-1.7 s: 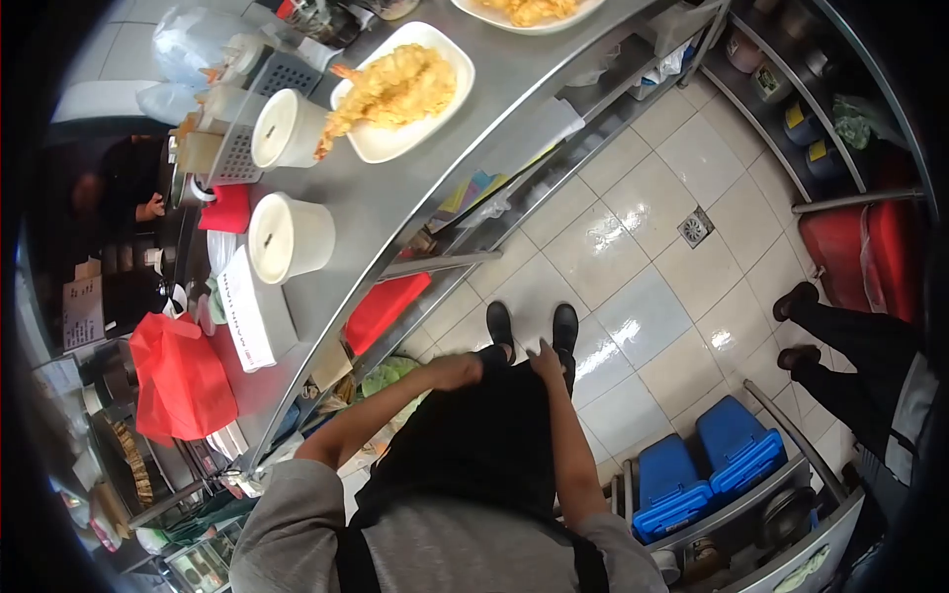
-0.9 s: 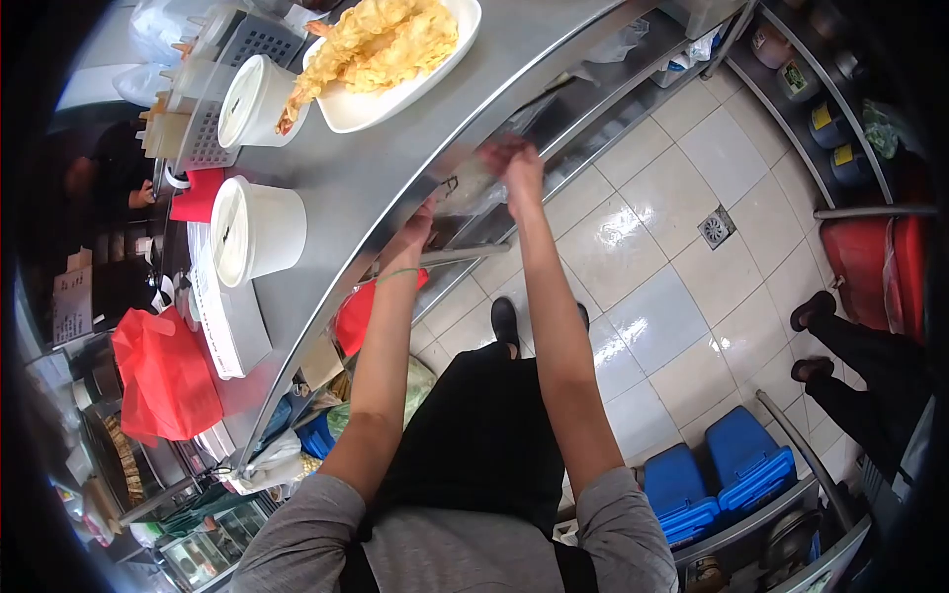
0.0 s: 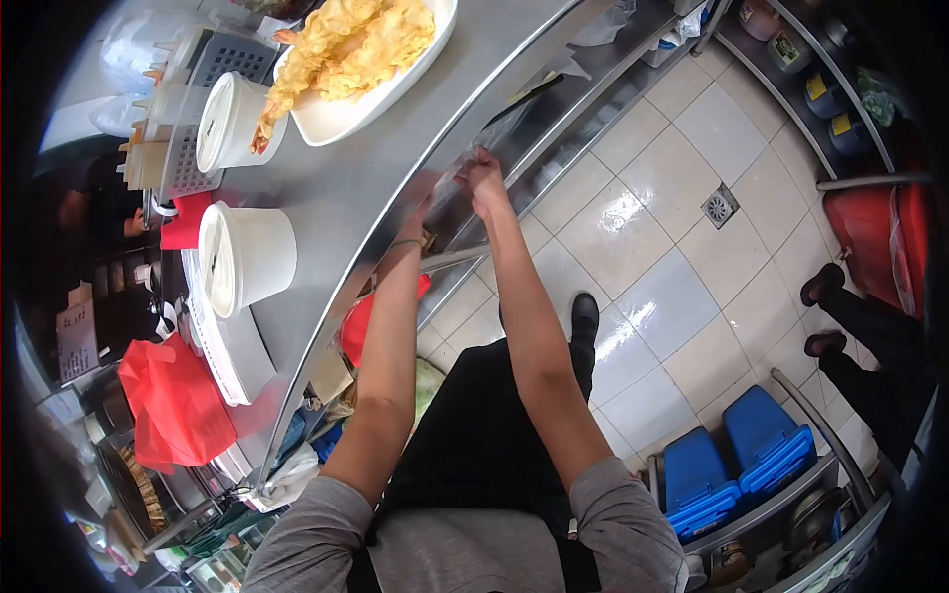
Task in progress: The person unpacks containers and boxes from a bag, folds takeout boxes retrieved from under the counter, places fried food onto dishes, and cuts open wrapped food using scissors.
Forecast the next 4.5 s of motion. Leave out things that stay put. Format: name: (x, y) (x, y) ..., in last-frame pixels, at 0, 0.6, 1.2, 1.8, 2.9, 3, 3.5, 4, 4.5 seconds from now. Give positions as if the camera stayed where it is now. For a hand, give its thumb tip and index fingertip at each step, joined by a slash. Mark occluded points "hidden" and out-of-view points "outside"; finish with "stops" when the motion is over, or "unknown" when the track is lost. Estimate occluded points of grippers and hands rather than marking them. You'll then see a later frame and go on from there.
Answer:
black tray of colorful paper packets: hidden hidden (483, 169) (497, 214) (509, 190) stops
open plain white takeout box: hidden hidden hidden (553, 173) (535, 259) stops
clear plastic bag of beige sheets: hidden hidden hidden hidden (442, 169) (438, 173) (401, 143) (421, 175) (420, 176)
left hand: (378, 173)/(407, 172) (390, 167)/(406, 157) (409, 187)/(417, 185) (451, 238)/(468, 219) (419, 171)/(421, 164) (413, 159)/(413, 150) (439, 195)/(424, 189) (439, 239)/(436, 221) (435, 227)/(425, 212)
right hand: (460, 158)/(458, 142) (482, 146)/(488, 136) (503, 99)/(528, 103) (577, 147)/(581, 131) (531, 90)/(568, 57) (467, 159)/(449, 111) (440, 118)/(422, 106) (449, 186)/(428, 172) (442, 183)/(427, 176)

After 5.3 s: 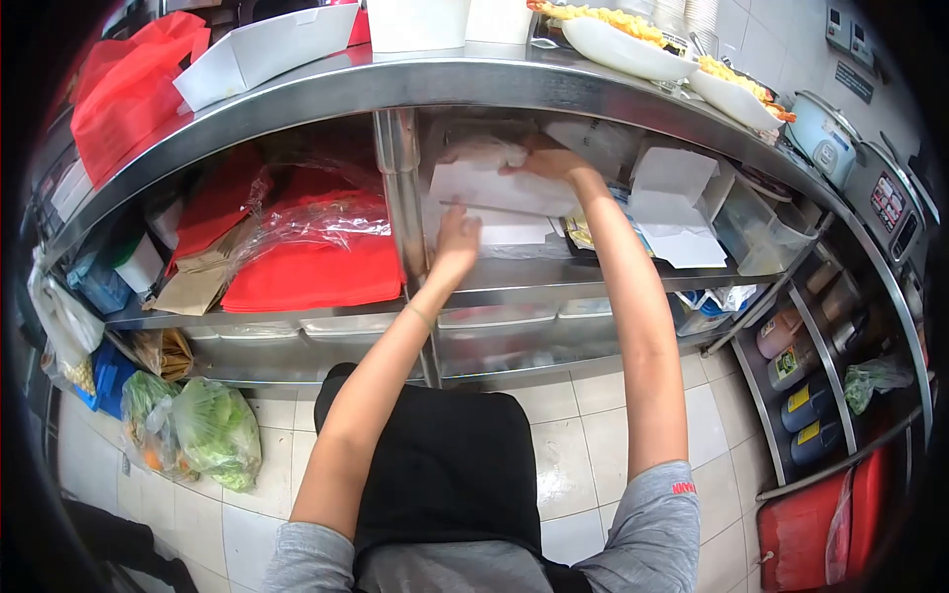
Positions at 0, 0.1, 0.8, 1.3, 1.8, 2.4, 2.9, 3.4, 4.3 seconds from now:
clear plastic bag of beige sheets: (486, 153) (488, 177) (474, 196) (485, 183) (502, 163) (473, 324) (459, 326) (524, 268) hidden
white printed takeout box: (501, 190) (513, 209) (520, 193) (526, 179) (529, 216) (494, 370) (512, 344) (577, 285) hidden
foil-lined white Mann Hann takeout box: (512, 230) (513, 236) (501, 248) (530, 258) (517, 277) (514, 243) (492, 276) (418, 388) (183, 428)
left hand: (477, 219)/(464, 199) (467, 200)/(450, 199) (465, 227)/(446, 215) (504, 275)/(458, 237) (480, 287)/(475, 272) (464, 330)/(506, 315) (475, 336)/(518, 329) (317, 431)/(325, 417) (67, 408)/(65, 396)
right hand: (498, 171)/(506, 150) (496, 193)/(507, 174) (485, 210)/(478, 201) (520, 105)/(522, 78) (582, 169)/(550, 147) (565, 344)/(536, 325) (565, 305)/(544, 292) (632, 236)/(612, 212) (508, 149)/(507, 133)

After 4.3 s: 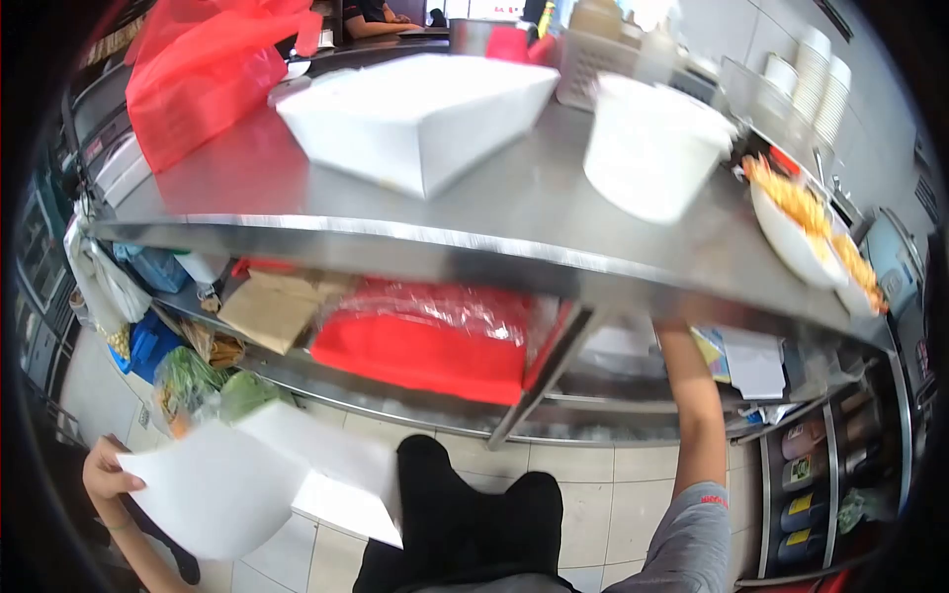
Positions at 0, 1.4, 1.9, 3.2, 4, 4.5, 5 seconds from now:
foil-lined white Mann Hann takeout box: (259, 477) (248, 55) stops
closed white Mann Hann takeout box: (420, 116) (419, 74) (418, 78) (413, 68) (415, 109) outside (250, 71)
left hand: (129, 470)/(124, 453) outside (269, 90)/(291, 59) (316, 108)/(303, 104) (357, 103)/(325, 148) outside/(204, 22) (212, 77)/(212, 88)
right hand: (640, 253)/(642, 234) (383, 8)/(367, 37) (327, 51)/(343, 59) (359, 84)/(387, 32) (452, 50)/(475, 66) outside (285, 56)/(294, 70)

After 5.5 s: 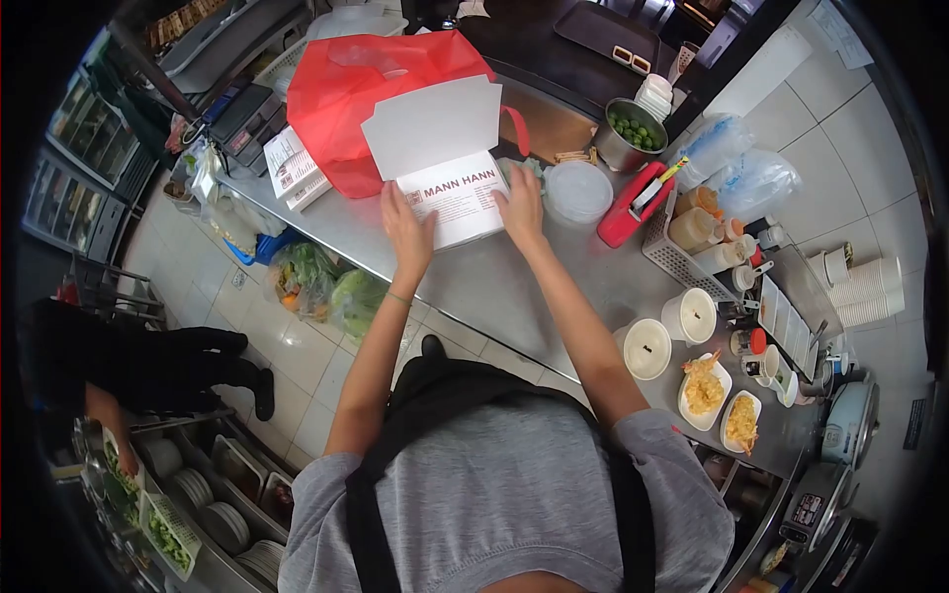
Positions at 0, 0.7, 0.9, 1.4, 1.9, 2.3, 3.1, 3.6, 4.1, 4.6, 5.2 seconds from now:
foil-lined white Mann Hann takeout box: (436, 144) (458, 207) (458, 193) (458, 191) (457, 175) (465, 178) (466, 192) (461, 191) (459, 195) (465, 191) (468, 203)
closed white Mann Hann takeout box: (454, 200) (470, 256) (471, 250) (473, 260) stops
left hand: (429, 206)/(395, 184) (425, 250)/(421, 237) (425, 238)/(424, 226) (386, 171)/(396, 153) (403, 141)/(397, 139) (415, 125)/(395, 109) (425, 126)/(417, 120) (444, 134)/(422, 121) (444, 133)/(421, 128) (400, 130)/(394, 137) (407, 170)/(399, 177)
right hand: (495, 182)/(506, 165) (507, 245)/(504, 238) (501, 234)/(497, 226) (524, 166)/(517, 142) (498, 144)/(521, 123) (505, 128)/(512, 105) (499, 114)/(504, 115) (473, 131)/(474, 119) (468, 132)/(471, 129) (511, 128)/(522, 144) (518, 154)/(514, 162)

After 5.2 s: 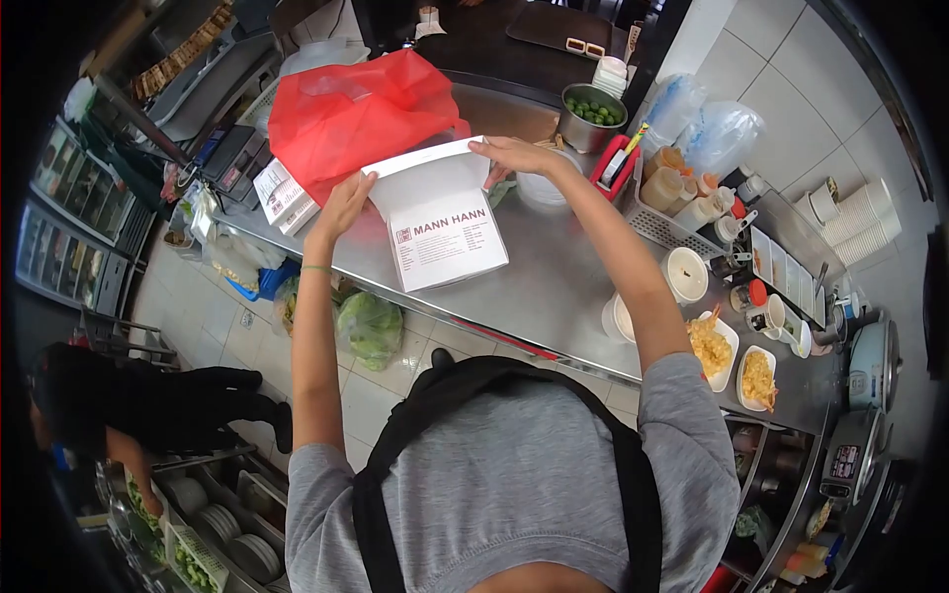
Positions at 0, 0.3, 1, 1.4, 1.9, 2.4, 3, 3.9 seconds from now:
foil-lined white Mann Hann takeout box: (436, 196) (446, 220) (445, 234) (446, 235) (446, 242) (448, 237) (448, 236) (447, 226)
left hand: (376, 173)/(372, 183) (389, 232)/(384, 209) (386, 240)/(387, 221) (395, 215)/(401, 215) (407, 239)/(405, 237) (434, 281)/(419, 238) (432, 283)/(420, 245) (402, 242)/(391, 211)
right hand: (472, 142)/(473, 153) (488, 198)/(476, 178) (498, 203)/(483, 194) (467, 191)/(476, 201) (478, 205)/(482, 196) (490, 266)/(479, 234) (496, 269)/(487, 237) (500, 222)/(493, 190)

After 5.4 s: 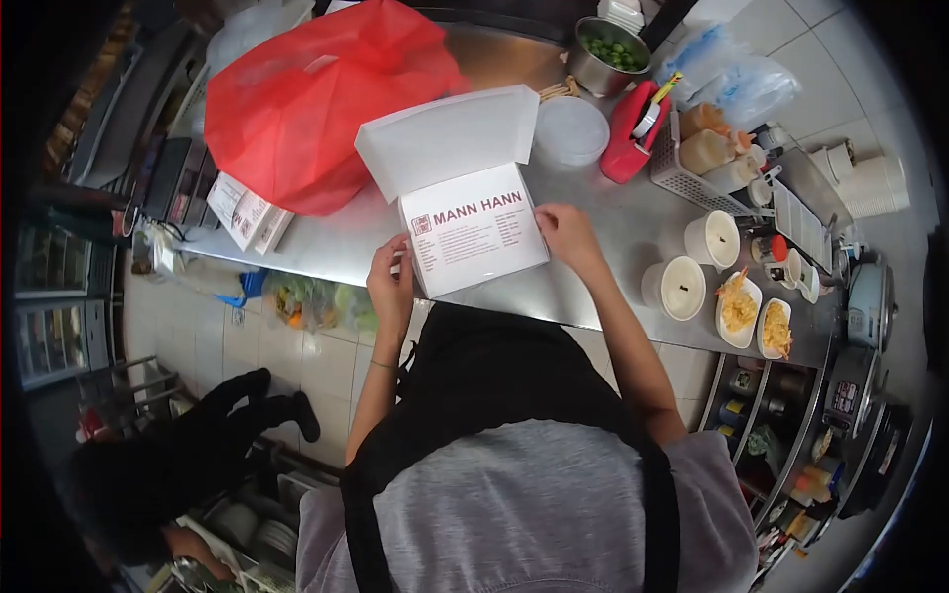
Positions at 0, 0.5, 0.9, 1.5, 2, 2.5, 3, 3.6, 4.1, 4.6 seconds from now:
foil-lined white Mann Hann takeout box: (455, 166) (457, 162) (447, 158) (452, 154) (451, 155) (473, 207) (449, 159) stops
closed white Mann Hann takeout box: (473, 230) (491, 214) (517, 201) (622, 222) (622, 222) (622, 222) (622, 222) (530, 207) (520, 213) (507, 204)
left hand: (408, 249)/(405, 236) (424, 251)/(411, 227) (431, 257)/(406, 226) (385, 188)/(377, 185) (387, 193)/(383, 182) (384, 219)/(404, 196) (383, 191)/(381, 189) (412, 261)/(408, 249) (433, 239)/(428, 231) (430, 226)/(428, 223)
right hand: (540, 211)/(537, 212) (525, 224)/(528, 199) (524, 219)/(538, 184) (524, 124)/(533, 116) (523, 127)/(522, 119) (540, 161)/(522, 156) (532, 138)/(531, 135) (539, 212)/(539, 207) (518, 211)/(524, 201) (500, 209)/(509, 184)

